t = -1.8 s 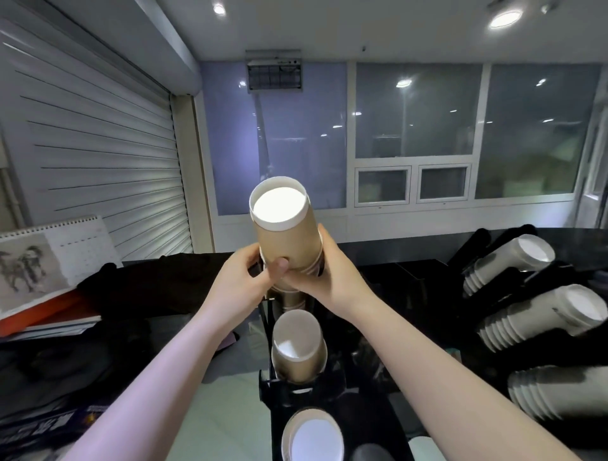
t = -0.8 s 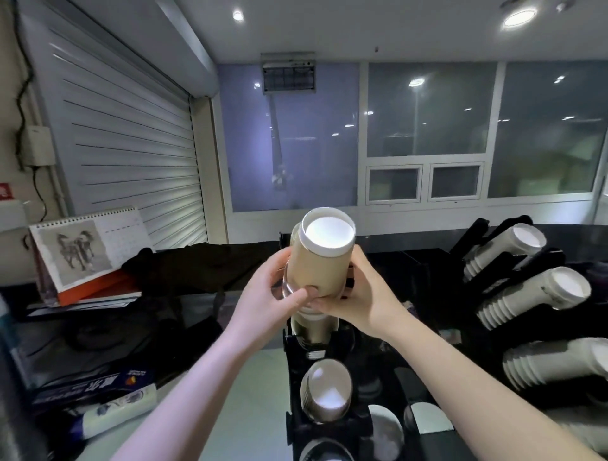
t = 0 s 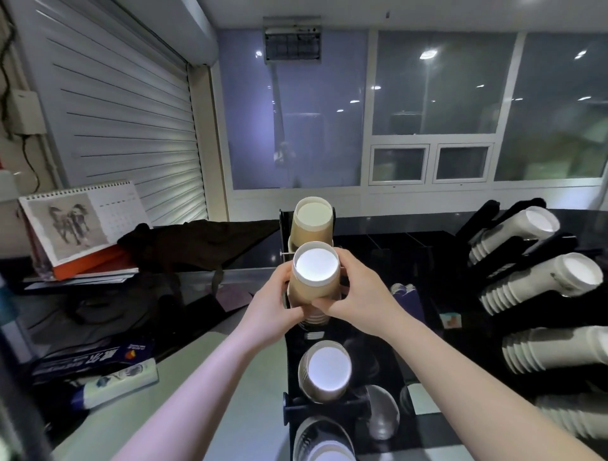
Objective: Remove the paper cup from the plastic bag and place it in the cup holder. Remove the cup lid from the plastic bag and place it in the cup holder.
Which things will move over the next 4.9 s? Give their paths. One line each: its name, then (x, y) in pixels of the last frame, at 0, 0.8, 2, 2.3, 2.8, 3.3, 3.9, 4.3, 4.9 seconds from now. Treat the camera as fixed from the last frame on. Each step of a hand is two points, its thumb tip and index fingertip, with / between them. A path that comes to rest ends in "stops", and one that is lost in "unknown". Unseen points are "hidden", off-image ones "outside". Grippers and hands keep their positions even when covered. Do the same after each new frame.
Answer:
stack of brown paper cups: (315, 274) (339, 281) hidden hidden hidden hidden hidden hidden hidden
left hand: (320, 310)/(306, 258) (441, 298)/(442, 231) outside outside outside outside outside outside outside
right hand: (312, 301)/(317, 248) (466, 299)/(456, 257) unknown

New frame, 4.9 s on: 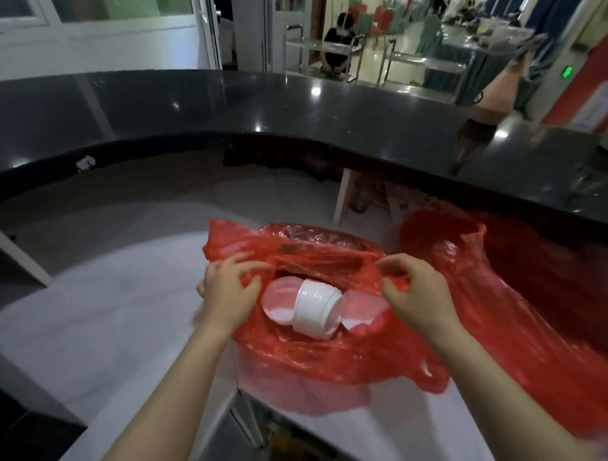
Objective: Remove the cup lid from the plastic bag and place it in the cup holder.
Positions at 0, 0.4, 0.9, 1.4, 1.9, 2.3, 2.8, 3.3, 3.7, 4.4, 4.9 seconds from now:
red plastic bag: (318, 309) (325, 302) (327, 305) (334, 304) (334, 304) (334, 304) (334, 304) (343, 311) (378, 321) stops
stack of white cup lids: (317, 309) (313, 295) (331, 301) (311, 296) (299, 305) (306, 302) (349, 321) (328, 299) (318, 274) (328, 268) (336, 275)
short stack of white cup lids: (362, 310) (362, 310) (362, 310) (362, 310) (362, 310) (362, 310) (362, 310) (362, 310) (367, 298) (394, 266) (380, 271)
thin stack of white cup lids: (280, 299) (280, 299) (293, 305) (288, 313) hidden hidden hidden hidden hidden hidden hidden
left hand: (257, 276)/(269, 262) (271, 298)/(269, 278) (278, 304)/(273, 289) (269, 268)/(274, 298) (290, 311)/(294, 301) (296, 309)/(295, 260) (358, 316)/(337, 293) (329, 305)/(308, 273) (318, 286)/(292, 244) (332, 271)/(299, 242) (377, 277)/(305, 258)
right hand: (384, 284)/(374, 265) (284, 310)/(312, 271) (334, 309)/(324, 279) (321, 300)/(326, 278) (314, 298)/(322, 295) (312, 295)/(329, 271) (347, 334)/(349, 281) (396, 295)/(392, 289) (361, 328)/(371, 288) (392, 285)/(403, 258) (367, 307)/(377, 275)

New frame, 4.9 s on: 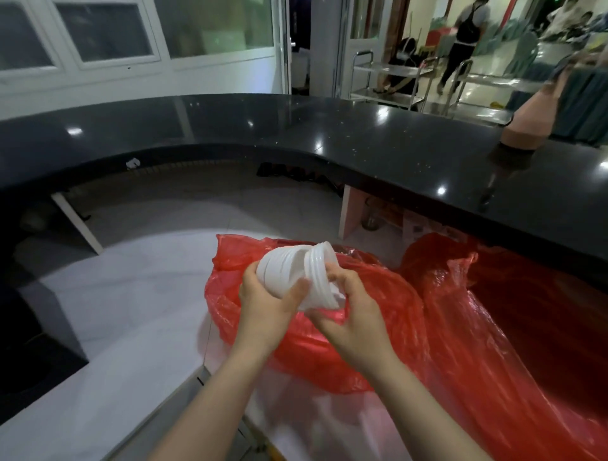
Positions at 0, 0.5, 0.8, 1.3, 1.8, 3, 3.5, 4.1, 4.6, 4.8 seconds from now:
stack of white cup lids: (285, 274) (202, 341) (65, 441) hidden hidden hidden hidden hidden hidden hidden
left hand: (310, 279)/(268, 257) (227, 349)/(167, 334) outside unknown
right hand: (307, 309)/(319, 279) (215, 375)/(225, 309) outside/(88, 401) unknown

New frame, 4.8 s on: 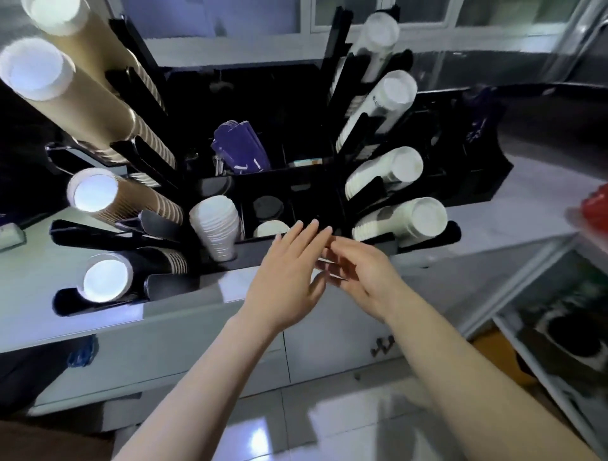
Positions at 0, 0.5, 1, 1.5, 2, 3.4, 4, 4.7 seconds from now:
red plastic bag: (597, 209) (597, 209) (597, 209) (597, 209) outside outside outside outside
left hand: (325, 270)/(328, 223) outside outside outside outside outside outside outside
right hand: (332, 242)/(315, 238) outside outside outside outside outside outside outside

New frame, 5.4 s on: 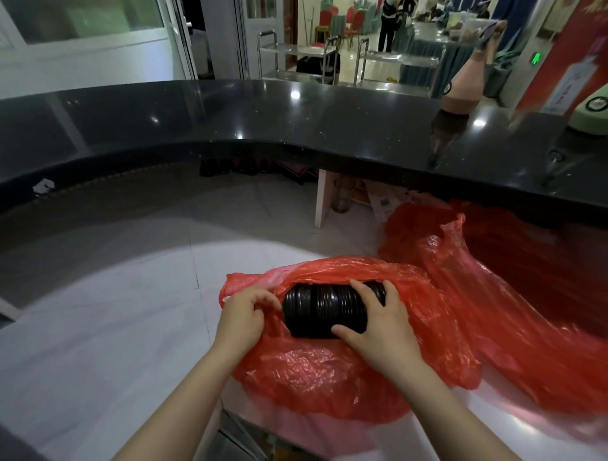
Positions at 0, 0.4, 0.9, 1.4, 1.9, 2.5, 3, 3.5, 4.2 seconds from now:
red plastic bag: (347, 347) (346, 306) stops
stack of black cup lids: (333, 309) (335, 308) (345, 264) (359, 233) (338, 212) (92, 340) outside outside outside
left hand: (252, 313)/(279, 310) (300, 313)/(302, 311) (304, 255)/(307, 264) (310, 228)/(323, 239) (288, 234)/(301, 228) (25, 452)/(24, 428) outside outside outside
right hand: (332, 326)/(352, 278) (344, 318)/(383, 281) (373, 268)/(395, 239) (382, 250)/(410, 202) (362, 240)/(389, 173) (132, 389)/(124, 268) outside outside outside

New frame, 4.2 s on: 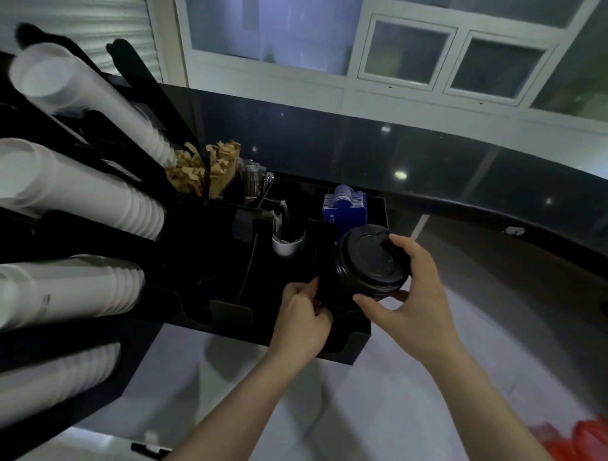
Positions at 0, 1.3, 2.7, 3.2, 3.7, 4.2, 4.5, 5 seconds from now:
stack of black cup lids: (366, 268) (346, 291) (349, 297) (349, 297) (339, 298) (338, 293) (340, 276) (293, 258)
left hand: (323, 305)/(329, 275) (337, 313)/(324, 259) (256, 320)/(244, 267) (254, 329)/(243, 270) (254, 331)/(242, 270) (251, 333)/(241, 272) (251, 332)/(237, 274) (211, 335)/(180, 279)
right hand: (356, 302)/(388, 237) (333, 317)/(357, 261) (256, 318)/(270, 255) (278, 337)/(267, 309) (321, 296)/(324, 269) (320, 318)/(334, 260) (322, 305)/(337, 246) (275, 288)/(298, 221)

